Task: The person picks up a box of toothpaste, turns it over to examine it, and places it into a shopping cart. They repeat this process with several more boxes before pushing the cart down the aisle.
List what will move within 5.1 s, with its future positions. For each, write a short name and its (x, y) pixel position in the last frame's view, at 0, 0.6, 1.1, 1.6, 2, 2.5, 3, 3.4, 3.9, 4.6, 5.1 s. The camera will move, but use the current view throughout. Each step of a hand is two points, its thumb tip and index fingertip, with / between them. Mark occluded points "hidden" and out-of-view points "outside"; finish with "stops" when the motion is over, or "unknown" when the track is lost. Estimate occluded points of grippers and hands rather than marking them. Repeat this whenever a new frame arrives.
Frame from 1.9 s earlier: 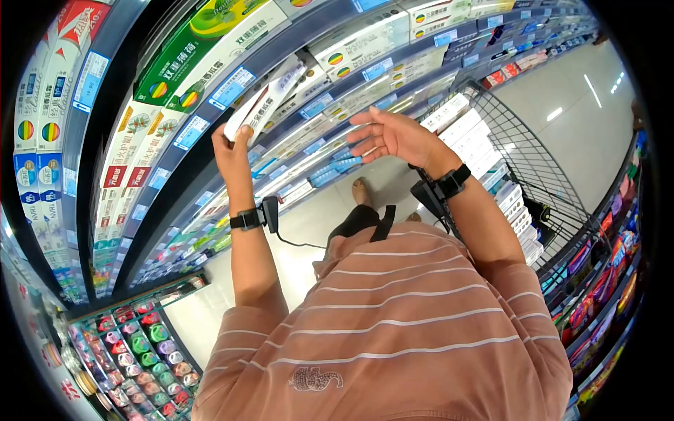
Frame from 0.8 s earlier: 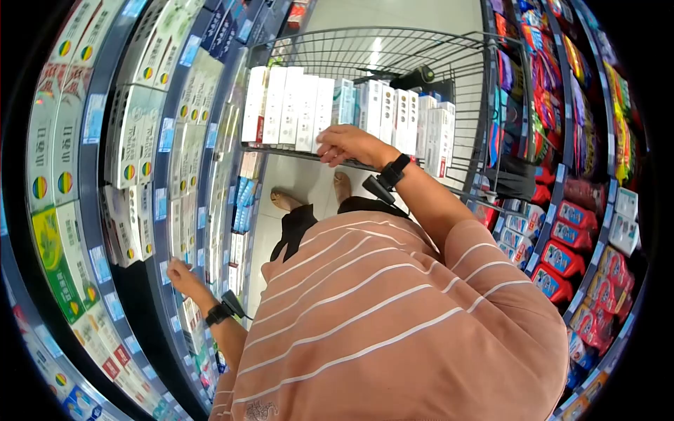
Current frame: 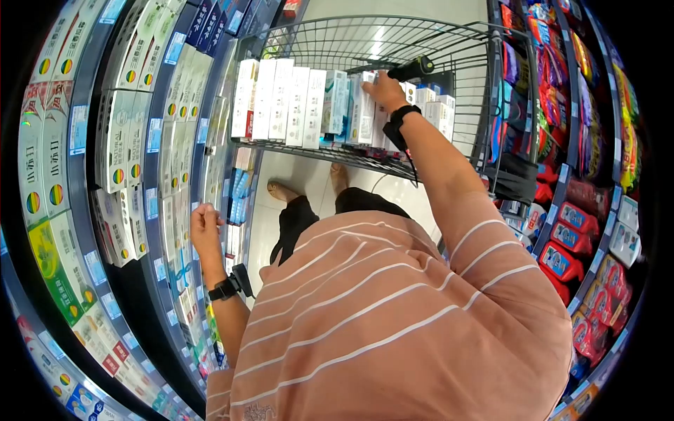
white toothpaste box with rainbow logo: (366, 108) (357, 121) (261, 126) (196, 182) (183, 204) (184, 207) (179, 218) (178, 223) (175, 219) (173, 228) (169, 236)
left hand: (210, 208)/(212, 208) (218, 210)/(221, 208) (211, 168)/(220, 150) (165, 219)/(166, 199) (153, 240)/(156, 218) (155, 248)/(155, 221) (151, 255)/(155, 229) (153, 258)/(155, 234) (158, 259)/(152, 238) (162, 266)/(150, 246) (170, 272)/(150, 258)
right hand: (362, 86)/(376, 79) (345, 97)/(364, 87) (310, 88)/(304, 68) (243, 124)/(232, 109) (226, 143)/(220, 132) (228, 143)/(223, 142) (210, 158)/(212, 167) (202, 165)/(205, 176) (205, 172)/(207, 163) (203, 187)/(197, 173) (200, 198)/(180, 181)

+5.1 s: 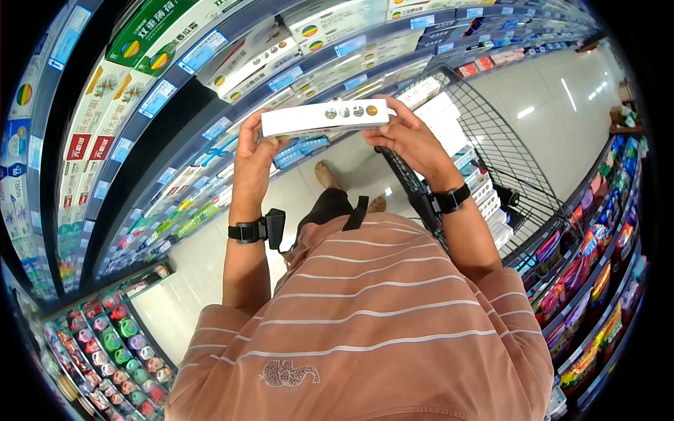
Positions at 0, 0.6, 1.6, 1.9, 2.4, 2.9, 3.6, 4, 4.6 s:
white toothpaste box with rainbow logo: (324, 118) (299, 110) (240, 64) (239, 62) (240, 53) stops
white toothpaste box with rainbow logo: hidden hidden hidden hidden hidden (472, 191) (462, 202) (472, 174) (407, 140)
left hand: (275, 140)/(267, 109) (259, 143)/(245, 121) (224, 88)/(194, 81) (222, 78)/(203, 75) (226, 99)/(207, 93) (349, 122)/(345, 111) (372, 152)/(368, 141) (403, 138)/(400, 131) (394, 97)/(389, 107)
right hand: (384, 128)/(374, 99) (353, 105)/(345, 79) (262, 63)/(264, 53) (254, 56)/(254, 52) (292, 73)/(280, 73) (479, 167)/(481, 166) (469, 183)/(480, 180) (500, 155)/(498, 149) (452, 118)/(435, 111)

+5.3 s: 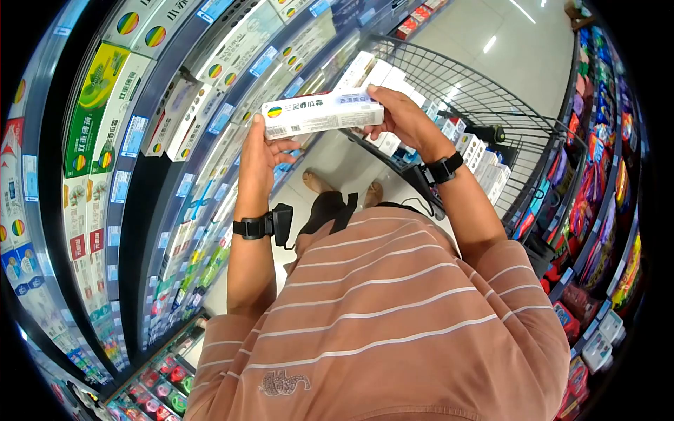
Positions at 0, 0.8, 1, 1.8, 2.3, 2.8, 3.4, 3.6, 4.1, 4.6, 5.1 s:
white toothpaste box with rainbow logo: (322, 114) (315, 119) (311, 121) (296, 126) (273, 135) (236, 145) (239, 150) (228, 135) (185, 136) (177, 125) (185, 118)
left hand: (259, 116)/(282, 118) (264, 141)/(269, 128) (260, 143)/(263, 126) (258, 165)/(237, 130) (238, 175)/(214, 138) (227, 149)/(218, 134) (230, 159)/(228, 139) (208, 173)/(208, 159) (170, 177)/(166, 169) (158, 160)/(154, 157) (160, 152)/(157, 153)
right hand: (372, 87)/(358, 102) (371, 87)/(353, 94) (367, 91)/(348, 87) (354, 108)/(329, 86) (328, 126)/(307, 102) (278, 172)/(275, 146) (239, 109)/(244, 113) (237, 97)/(242, 102) (201, 105)/(199, 111) (195, 112)/(194, 113) (213, 111)/(212, 114)

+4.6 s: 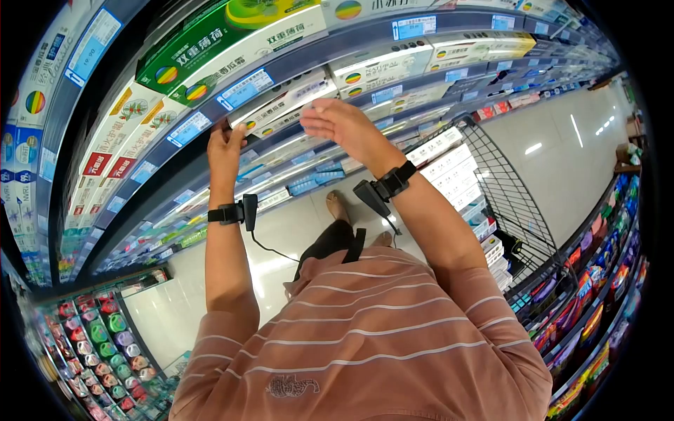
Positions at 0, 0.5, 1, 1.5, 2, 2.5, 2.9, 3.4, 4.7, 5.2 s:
white toothpaste box with rainbow logo: (284, 103) (289, 98) (288, 97) (281, 90) stops
white toothpaste box with rainbow logo: hidden hidden hidden (502, 259) (485, 259) (483, 257) (497, 244) (483, 244) (440, 200) (444, 201)
left hand: (242, 124)/(233, 116) (246, 116)/(239, 113) (244, 113)/(234, 109) (375, 172)/(372, 164) (422, 200)/(418, 192) (416, 212)/(412, 205) (416, 203)/(414, 197) (447, 167)/(446, 161) (370, 167)/(365, 152) (361, 169)/(359, 150)
right hand: (320, 107)/(311, 105) (338, 118)/(327, 116) (381, 148)/(367, 144) (468, 203)/(460, 198) (490, 252)/(491, 256) (473, 251)/(486, 258) (495, 241)/(488, 240) (476, 219)/(462, 213) (468, 178)/(445, 184) (479, 182)/(458, 167)

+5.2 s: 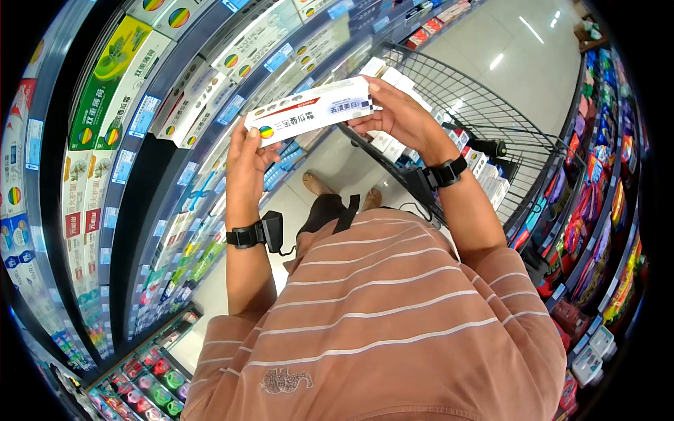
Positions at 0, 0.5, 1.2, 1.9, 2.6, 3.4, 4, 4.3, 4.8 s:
white toothpaste box with rainbow logo: (310, 111) (302, 115) (285, 124) (275, 130) (271, 120) (211, 136) (178, 122) (180, 115) (184, 110)
left hand: (250, 128)/(253, 115) (246, 134)/(250, 119) (229, 132)/(238, 113) (276, 126)/(266, 103) (231, 146)/(247, 146) (180, 167)/(196, 165) (162, 158)/(160, 151) (163, 148)/(160, 144) (170, 140)/(164, 140)
right hand: (374, 81)/(356, 81) (365, 101)/(350, 87) (347, 142)/(336, 108) (324, 146)/(320, 116) (308, 77)/(301, 90) (245, 99)/(242, 104) (209, 100)/(213, 83) (208, 100)/(217, 78) (211, 108)/(220, 76)

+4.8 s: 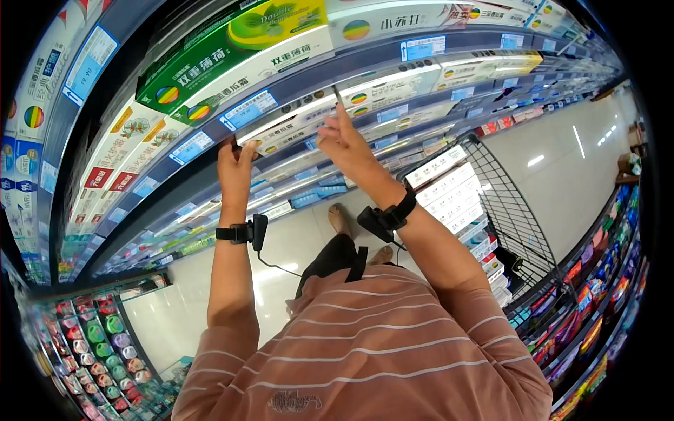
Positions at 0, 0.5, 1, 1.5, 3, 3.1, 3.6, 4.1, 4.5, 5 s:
white toothpaste box with rainbow logo: hidden hidden (506, 286) (487, 283) (440, 250) (430, 250) (398, 271) (285, 324) (273, 352) (266, 345)
left hand: (253, 142)/(243, 134) (258, 143)/(242, 136) (359, 191)/(356, 181) (431, 222)/(430, 211) (362, 201)/(368, 186) (348, 203)/(355, 190) (328, 216)/(339, 211) (242, 244)/(261, 238) (237, 250)/(264, 245) (235, 224)/(257, 215)
right hand: (320, 138)/(339, 105) (324, 146)/(331, 116) (462, 199)/(456, 193) (480, 280)/(481, 285) (474, 222)/(452, 211) (464, 219)/(441, 208) (447, 221)/(420, 217) (342, 259)/(333, 246) (340, 282)/(331, 265) (336, 295)/(331, 273)

